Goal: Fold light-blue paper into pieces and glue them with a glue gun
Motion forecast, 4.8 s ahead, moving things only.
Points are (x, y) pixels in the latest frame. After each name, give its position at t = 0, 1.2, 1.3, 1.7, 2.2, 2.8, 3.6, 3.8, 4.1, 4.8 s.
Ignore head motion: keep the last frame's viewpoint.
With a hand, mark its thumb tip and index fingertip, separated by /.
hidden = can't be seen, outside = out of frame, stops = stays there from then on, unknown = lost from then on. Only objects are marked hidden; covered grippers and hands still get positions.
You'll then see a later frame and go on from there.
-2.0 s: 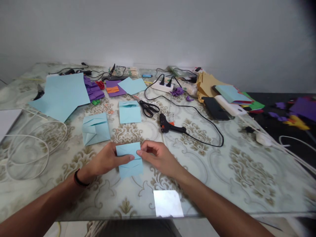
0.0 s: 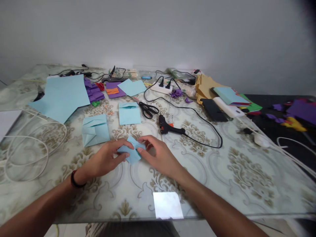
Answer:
small folded light-blue paper piece: (132, 149) (132, 155) (132, 155) (132, 157) (131, 156) (132, 153) (136, 151) (136, 152) (135, 154) (135, 155)
left hand: (129, 153)/(133, 149) (132, 167)/(133, 156) (131, 167)/(133, 157) (131, 169)/(134, 158) (133, 170)/(131, 158) (133, 163)/(133, 153) (129, 161)/(130, 156) (128, 161)/(133, 156) (127, 160)/(132, 157) (125, 159)/(133, 156)
right hand: (138, 148)/(138, 141) (134, 156)/(135, 142) (135, 156)/(136, 142) (135, 158)/(134, 142) (138, 157)/(135, 141) (147, 147)/(139, 135) (150, 150)/(137, 141) (150, 151)/(140, 147) (144, 150)/(143, 150) (147, 152)/(142, 150)

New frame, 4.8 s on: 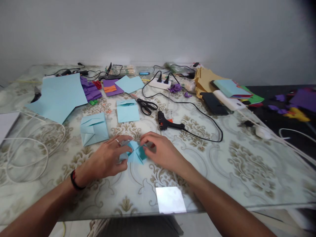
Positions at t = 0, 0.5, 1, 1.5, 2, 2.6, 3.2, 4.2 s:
small folded light-blue paper piece: (134, 153) (135, 156) (135, 150) (135, 152) (134, 150) (129, 157) (122, 162) (128, 155)
left hand: (124, 157)/(132, 154) (128, 163)/(131, 159) (127, 159)/(128, 159) (130, 159)/(131, 151) (131, 156)/(131, 142) (117, 152)/(127, 144) (110, 152)/(115, 155) (118, 145)/(122, 145)
right hand: (146, 149)/(141, 147) (148, 152)/(140, 150) (149, 144)/(141, 140) (148, 149)/(135, 151) (148, 147)/(134, 142) (140, 157)/(131, 155) (131, 166)/(122, 159) (143, 160)/(140, 169)

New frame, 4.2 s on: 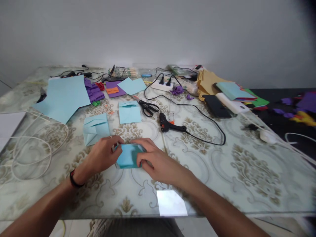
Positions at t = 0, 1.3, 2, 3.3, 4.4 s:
small folded light-blue paper piece: (129, 156) (132, 144) (131, 142) (132, 144) (131, 150)
left hand: (119, 146)/(123, 145) (125, 153)/(123, 147) (124, 149)/(128, 133) (126, 151)/(130, 147) (125, 154)/(133, 147)
right hand: (144, 161)/(141, 170) (143, 152)/(144, 151) (144, 148)/(141, 143) (139, 154)/(135, 151) (138, 150)/(135, 140)

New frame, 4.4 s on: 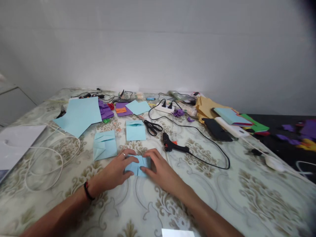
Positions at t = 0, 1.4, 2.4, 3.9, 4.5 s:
small folded light-blue paper piece: (138, 166) (126, 168) (119, 190) stops
folded light-blue paper square with slit: (135, 130) (133, 132) (141, 160) stops
black hot glue gun: (171, 144) (171, 144) (169, 144) (150, 165) (150, 165)
left hand: (130, 170)/(138, 163) (129, 163)/(129, 163) (132, 162)/(136, 156) (138, 169)/(138, 156) (138, 170)/(138, 156)
right hand: (144, 167)/(141, 157) (133, 142)/(130, 132) (175, 149)/(171, 142) (145, 167)/(147, 171) (145, 167)/(148, 170)

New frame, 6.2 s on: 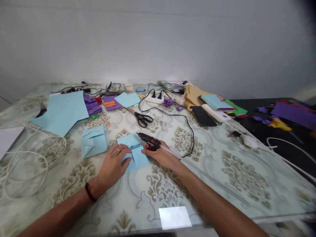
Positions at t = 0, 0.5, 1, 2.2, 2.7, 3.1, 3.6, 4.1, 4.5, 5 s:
small folded light-blue paper piece: (134, 159) (134, 159) (132, 171) (104, 196) stops
folded light-blue paper square with slit: (130, 143) (130, 143) (130, 143) (130, 143) (137, 157) stops
black hot glue gun: (150, 141) (149, 140) (150, 141) (148, 141) (156, 140) (150, 158) (146, 161) (146, 160) (149, 158) (153, 155)
left hand: (129, 156)/(132, 154) (130, 168)/(133, 161) (124, 173)/(123, 181) (99, 179)/(99, 182) (126, 166)/(128, 153) (126, 166)/(128, 153) (127, 166)/(127, 161) stops
right hand: (142, 150)/(146, 149) (142, 149)/(146, 147) (144, 144)/(146, 146) (143, 152)/(148, 147) (150, 143)/(152, 145) (143, 163)/(150, 163) (139, 165)/(142, 167) (141, 163)/(143, 166) (145, 161)/(149, 164) (150, 159)/(153, 161)

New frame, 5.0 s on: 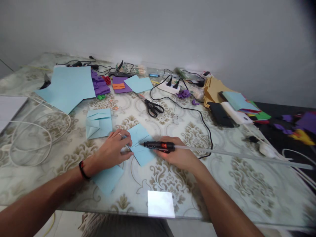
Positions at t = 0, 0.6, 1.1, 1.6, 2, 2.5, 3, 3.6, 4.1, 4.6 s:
black hot glue gun: (160, 146) (163, 143) (162, 144) (164, 142) (168, 140) (173, 139) (177, 141) (179, 144) (173, 140) (173, 139)
right hand: (156, 149)/(159, 152) (158, 146)/(163, 148) (156, 147)/(160, 148) (158, 146)/(163, 148) (160, 142)/(165, 146) (166, 143)/(170, 147) (170, 147)/(169, 148) (174, 150)/(178, 153) (166, 144)/(170, 145) (166, 143)/(168, 145)

